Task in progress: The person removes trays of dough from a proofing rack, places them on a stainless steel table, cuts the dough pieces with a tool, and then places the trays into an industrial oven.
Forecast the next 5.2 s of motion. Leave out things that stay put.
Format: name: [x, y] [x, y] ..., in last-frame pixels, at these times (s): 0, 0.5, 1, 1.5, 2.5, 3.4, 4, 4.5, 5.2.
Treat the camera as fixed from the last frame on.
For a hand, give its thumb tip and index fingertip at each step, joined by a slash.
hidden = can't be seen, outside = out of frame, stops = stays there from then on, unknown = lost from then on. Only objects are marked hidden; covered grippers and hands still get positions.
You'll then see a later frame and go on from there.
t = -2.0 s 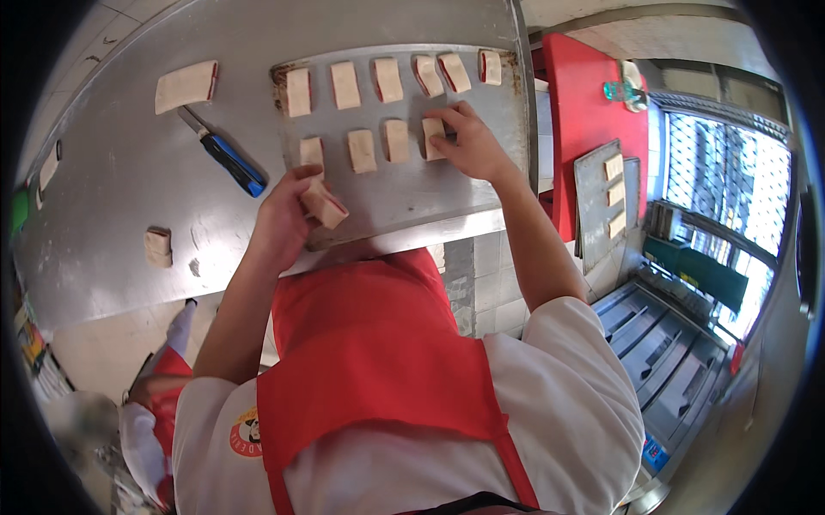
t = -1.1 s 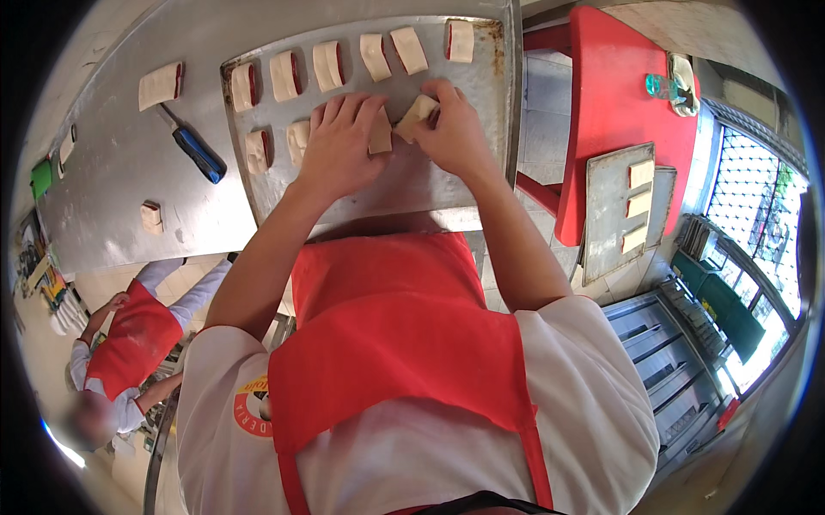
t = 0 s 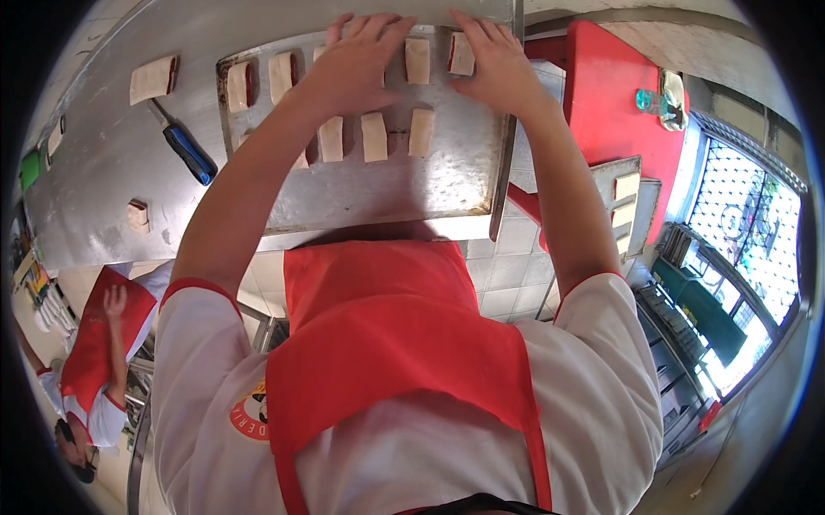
blue-handled knife: [184, 147] [184, 147] [184, 147] [184, 147] [184, 147] [193, 151] [197, 175] [161, 164] [150, 207]
long filled dough strip: [153, 79] [153, 79] [153, 79] [153, 79] [153, 79] [154, 79] [155, 172] [143, 197] [144, 200]
filled dough piece: [137, 210] [137, 210] [137, 210] [155, 219] [462, 132] [454, 129] stops
filled dough piece: [139, 223] [139, 223] [153, 209] [153, 239] [269, 196] [264, 202] stops
left hand: [394, 84]/[415, 19] [288, 145]/[250, 97] [143, 202]/[145, 203] [142, 231]/[144, 218] [270, 198]/[259, 171] [156, 91]/[143, 58] [162, 193]/[147, 157] [155, 218]/[133, 194] [140, 210]/[131, 189]
right hand: [455, 77]/[452, 15] [473, 73]/[485, 27] [158, 196]/[153, 183] [153, 224]/[153, 206] [406, 158]/[402, 137] [213, 181]/[214, 140] [205, 207]/[212, 188] [176, 190]/[177, 168] [177, 230]/[158, 197]

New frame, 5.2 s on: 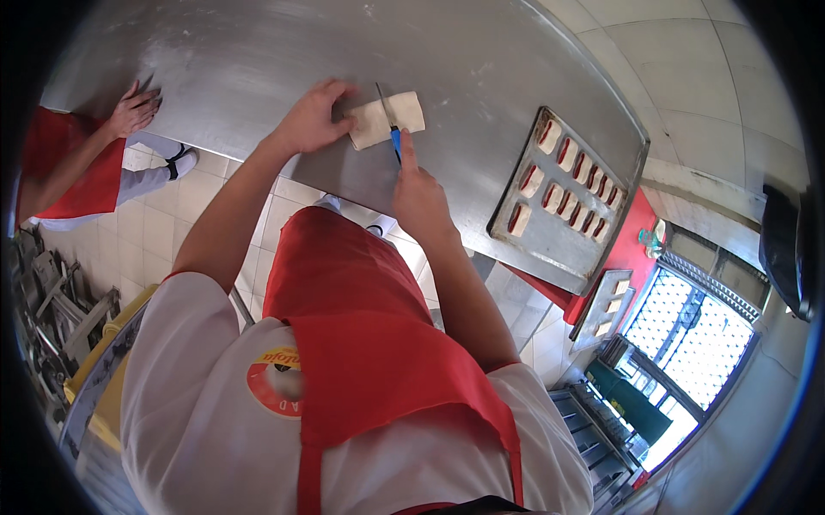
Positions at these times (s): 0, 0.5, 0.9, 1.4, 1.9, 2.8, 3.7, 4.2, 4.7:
blue-handled knife: [394, 134] [393, 133] [394, 133] [397, 161] [435, 212] [354, 153] [355, 146] [371, 182] [417, 258]
left hand: [351, 122]/[357, 92] [352, 87]/[373, 63] [358, 97]/[384, 73] [371, 110]/[381, 105] [369, 126]/[388, 104] [327, 97]/[333, 82] [341, 128]/[348, 125] [347, 142]/[360, 128] [346, 160]/[363, 141]
right hand: [403, 181]/[412, 134] [405, 188]/[410, 133] [402, 191]/[410, 133] [411, 222]/[414, 170] [432, 257]/[452, 213] [372, 208]/[371, 155] [372, 209]/[368, 150] [389, 231]/[383, 181] [431, 296]/[431, 252]

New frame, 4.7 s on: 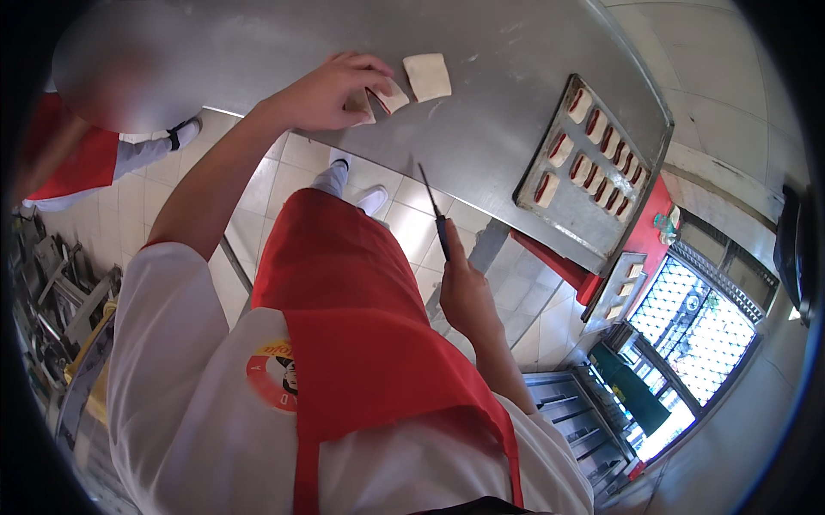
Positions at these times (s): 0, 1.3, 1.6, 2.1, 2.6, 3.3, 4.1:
blue-handled knife: [440, 225] [378, 100] [385, 103] [430, 93] [427, 91] [437, 155] [551, 64]
long filled dough strip: [427, 76] [427, 76] [427, 76] [426, 78] [430, 81] [439, 90] [441, 99]
filled dough piece: [361, 108] [332, 100] [325, 92] [329, 94] stops
filled dough piece: [391, 95] [366, 77] stops
left hand: [362, 115]/[383, 94] [340, 121]/[329, 82] [343, 123]/[318, 62] [400, 68]/[407, 42] [414, 66]/[420, 64] [409, 98]/[429, 84] [422, 108]/[420, 82]
right hand: [452, 268]/[454, 220] [362, 126]/[364, 126] [373, 134]/[376, 128] [442, 140]/[452, 91] [438, 148]/[447, 92] [446, 212]/[456, 158] [451, 103]/[456, 90]

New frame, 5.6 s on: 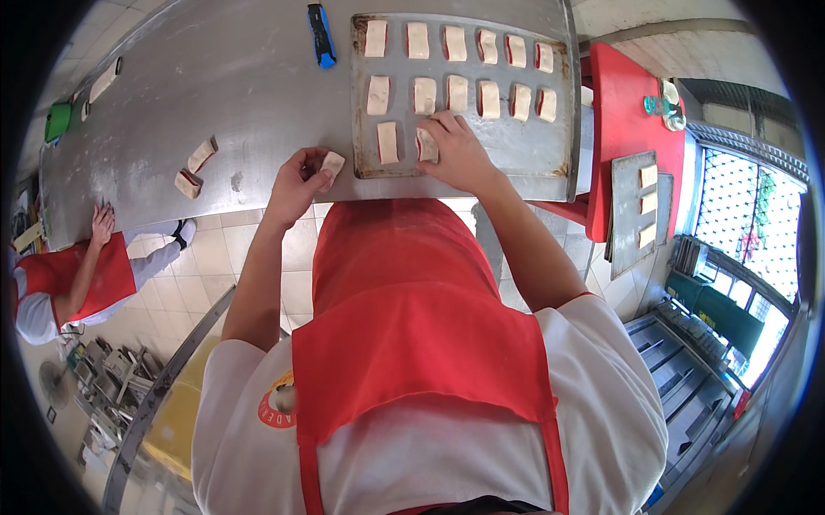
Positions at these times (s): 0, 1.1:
filled dough piece: [331, 167] [451, 143]
left hand: [331, 171]/[326, 158] [422, 164]/[428, 118]
right hand: [423, 167]/[419, 122] [452, 164]/[447, 122]

